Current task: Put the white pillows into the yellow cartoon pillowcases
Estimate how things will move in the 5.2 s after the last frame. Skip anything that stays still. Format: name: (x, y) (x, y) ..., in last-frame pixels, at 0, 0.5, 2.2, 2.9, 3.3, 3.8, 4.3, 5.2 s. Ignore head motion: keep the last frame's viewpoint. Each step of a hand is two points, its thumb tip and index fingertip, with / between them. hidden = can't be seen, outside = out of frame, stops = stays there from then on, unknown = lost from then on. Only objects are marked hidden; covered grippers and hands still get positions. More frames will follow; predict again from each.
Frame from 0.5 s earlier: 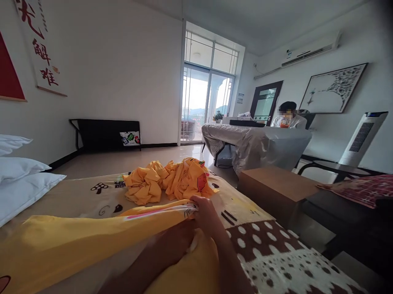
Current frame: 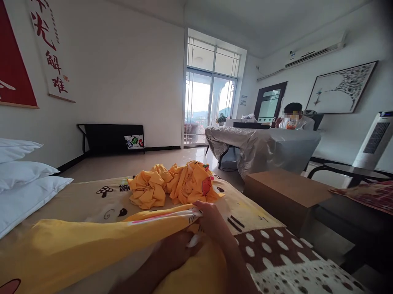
left hand: (199, 241)/(194, 244) (195, 249)/(205, 224) (196, 240)/(197, 233) (196, 240)/(199, 226) (195, 237)/(197, 222) (189, 231)/(194, 216) (194, 236)/(195, 214) (196, 238)/(197, 235)
right hand: (199, 217)/(190, 208) (201, 219)/(190, 208) (196, 218)/(192, 214) (192, 216)/(182, 213) (194, 212)/(185, 207) (195, 217)/(187, 212) (194, 215)/(187, 210) (193, 220)/(190, 219)

